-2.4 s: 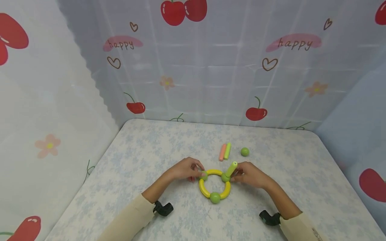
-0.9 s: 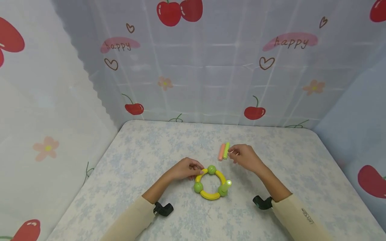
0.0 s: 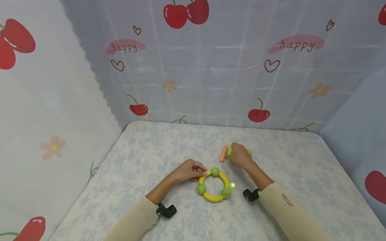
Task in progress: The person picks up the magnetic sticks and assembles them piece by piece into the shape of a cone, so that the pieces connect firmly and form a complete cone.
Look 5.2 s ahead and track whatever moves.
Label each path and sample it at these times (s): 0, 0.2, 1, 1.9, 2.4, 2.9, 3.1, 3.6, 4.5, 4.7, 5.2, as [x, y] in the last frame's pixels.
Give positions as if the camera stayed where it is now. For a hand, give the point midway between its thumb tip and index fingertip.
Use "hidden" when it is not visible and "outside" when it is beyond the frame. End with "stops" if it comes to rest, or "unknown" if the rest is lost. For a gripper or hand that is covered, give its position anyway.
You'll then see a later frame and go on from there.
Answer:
light green magnetic stick: [230, 188] [230, 188] [230, 188] [230, 188] [230, 188] [230, 188] [230, 188] [230, 188] [229, 189] [227, 189] [215, 189]
light green magnetic stick: [229, 153] [229, 153] [226, 158] [220, 156] [219, 158] [218, 160] [218, 161] [219, 161] [219, 161] [220, 161] [225, 164]
right hand: [230, 154] [231, 155] [229, 159] [221, 161] [219, 162] [220, 164] [220, 165] [220, 167] [223, 167] [223, 167] [226, 168]

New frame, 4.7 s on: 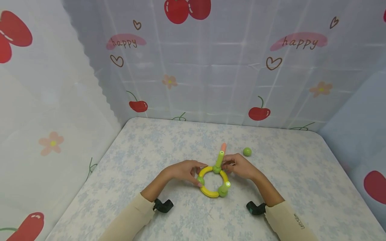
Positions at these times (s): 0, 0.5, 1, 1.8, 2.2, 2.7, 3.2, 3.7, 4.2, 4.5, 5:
light green magnetic stick: [226, 187] [214, 187] [203, 184] [196, 181] stops
light green magnetic stick: [220, 159] [224, 162] [227, 169] [226, 179] [227, 181] stops
left hand: [206, 176] [203, 171] [204, 167] [206, 168] [207, 169] stops
right hand: [222, 165] [225, 166] [227, 172] [228, 180] [228, 181] [228, 161] [225, 156] [226, 157] [227, 159] [226, 158] [223, 157]

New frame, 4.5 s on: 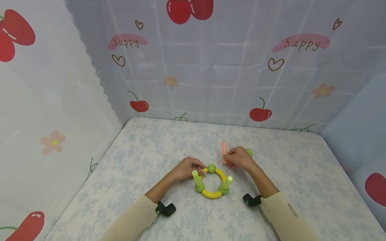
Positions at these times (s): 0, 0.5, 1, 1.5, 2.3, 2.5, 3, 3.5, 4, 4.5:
pink magnetic stick: [224, 153] [223, 153] [219, 154] [217, 157] stops
green magnetic ball: [249, 152] [249, 152] [249, 152] [249, 152] [249, 152] [249, 152] [249, 152] [249, 152] [247, 153] [242, 155]
right hand: [226, 159] [224, 158] [220, 160] [218, 162] [216, 164] [218, 164] [234, 149] [244, 147] [247, 151] [243, 154]

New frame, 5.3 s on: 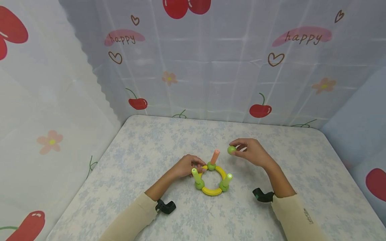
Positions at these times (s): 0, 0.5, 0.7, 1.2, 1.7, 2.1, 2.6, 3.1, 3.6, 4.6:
light green magnetic stick: [196, 176] [196, 176] [196, 176] [196, 176] [196, 176] [197, 176] [203, 175] stops
pink magnetic stick: [215, 157] [215, 157] [215, 157] [215, 157] [215, 157] [215, 157] [214, 159] [213, 162] [213, 165] hidden
green magnetic ball: [232, 150] [224, 146] [221, 147] [219, 148] [221, 148] [220, 148] [218, 150] [216, 156] [213, 160] [212, 162]
left hand: [208, 168] [208, 169] [208, 168] [206, 166] [194, 173] [199, 179] [205, 177] stops
right hand: [233, 150] [226, 146] [223, 147] [221, 148] [222, 148] [221, 148] [220, 151] [217, 156] [214, 161] [230, 172]

